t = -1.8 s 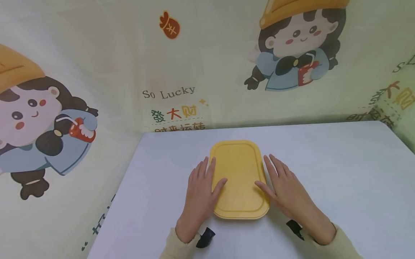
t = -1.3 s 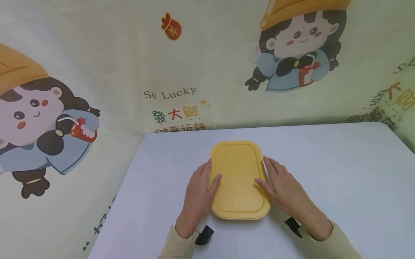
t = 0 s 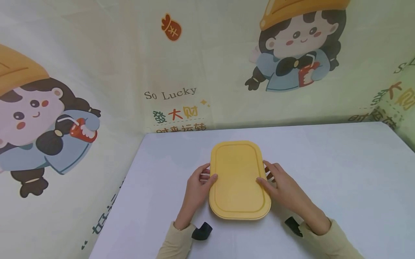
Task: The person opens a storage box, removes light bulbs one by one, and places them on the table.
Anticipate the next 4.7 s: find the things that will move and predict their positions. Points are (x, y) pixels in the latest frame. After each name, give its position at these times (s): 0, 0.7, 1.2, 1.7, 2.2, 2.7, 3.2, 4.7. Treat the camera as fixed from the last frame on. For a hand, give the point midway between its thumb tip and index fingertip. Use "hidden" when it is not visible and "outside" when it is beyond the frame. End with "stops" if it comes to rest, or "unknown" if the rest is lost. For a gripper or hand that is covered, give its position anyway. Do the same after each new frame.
yellow box lid: (239, 179) (238, 179) (238, 178) (238, 177) (236, 177) (228, 176) (220, 176) (194, 178)
left hand: (213, 171) (212, 172) (212, 171) (212, 170) (209, 171) (202, 170) (194, 170) (169, 173)
right hand: (260, 172) (262, 170) (262, 169) (263, 167) (262, 167) (254, 167) (244, 167) (217, 172)

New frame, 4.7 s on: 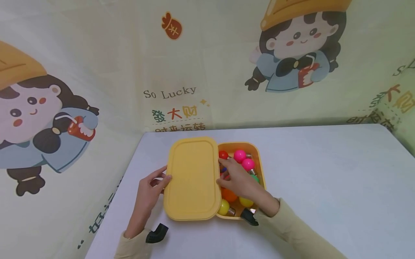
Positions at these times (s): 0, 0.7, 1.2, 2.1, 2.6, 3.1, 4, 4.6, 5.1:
yellow box lid: (193, 178) (182, 181) (178, 182) (173, 184) stops
left hand: (168, 173) (158, 175) (153, 178) (151, 181) (151, 183) (151, 185) (152, 181) (165, 177) (180, 176)
right hand: (216, 172) (205, 173) (199, 176) (190, 182) (191, 187) (190, 191) (186, 187) (192, 180) (200, 178)

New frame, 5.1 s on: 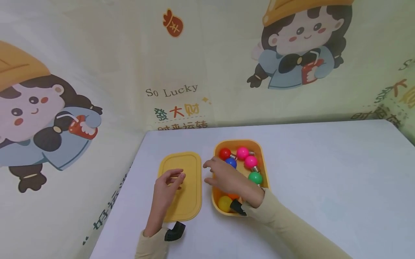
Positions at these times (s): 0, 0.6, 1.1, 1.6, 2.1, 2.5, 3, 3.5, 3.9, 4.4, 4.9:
pink light bulb: (244, 153) (244, 153) (244, 153) (244, 153) (244, 153) (238, 153) (237, 153) (237, 153) (238, 152) (241, 149) (251, 145)
left hand: (182, 174) (199, 175) (207, 176) (213, 179) stops
right hand: (203, 177) (215, 170) (224, 161) (234, 154) (239, 155) (240, 159) (240, 157) (240, 157) (239, 158) (241, 153) (252, 149)

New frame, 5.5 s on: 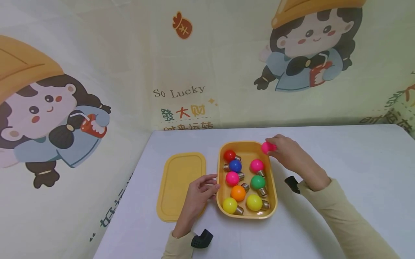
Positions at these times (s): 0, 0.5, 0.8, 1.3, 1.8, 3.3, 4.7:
pink light bulb: (268, 147) (274, 149) (276, 150) (279, 152) (278, 154) (288, 166) (288, 166)
right hand: (268, 150) (274, 151) (276, 152) (278, 155) (277, 155) (275, 153) (253, 151)

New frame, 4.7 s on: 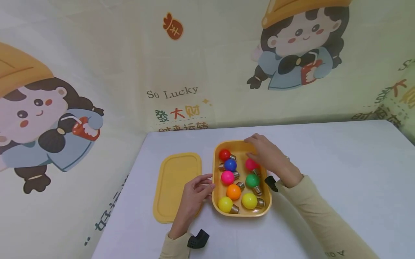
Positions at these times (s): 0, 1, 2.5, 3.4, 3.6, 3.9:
red light bulb: (225, 155) (225, 155) (227, 153) (240, 153) (243, 154) (249, 155)
right hand: (247, 150) (227, 157) (225, 157) (239, 157) (242, 158) (249, 160)

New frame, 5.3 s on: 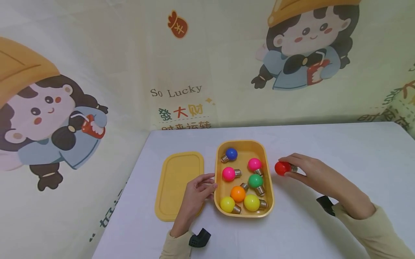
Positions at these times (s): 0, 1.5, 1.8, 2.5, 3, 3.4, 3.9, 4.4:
red light bulb: (283, 168) (284, 173) (283, 172) (282, 173) (282, 174) (283, 179) (283, 179) hidden
right hand: (285, 173) (285, 176) (285, 175) (285, 175) (285, 176) (285, 175) (272, 171) (255, 173)

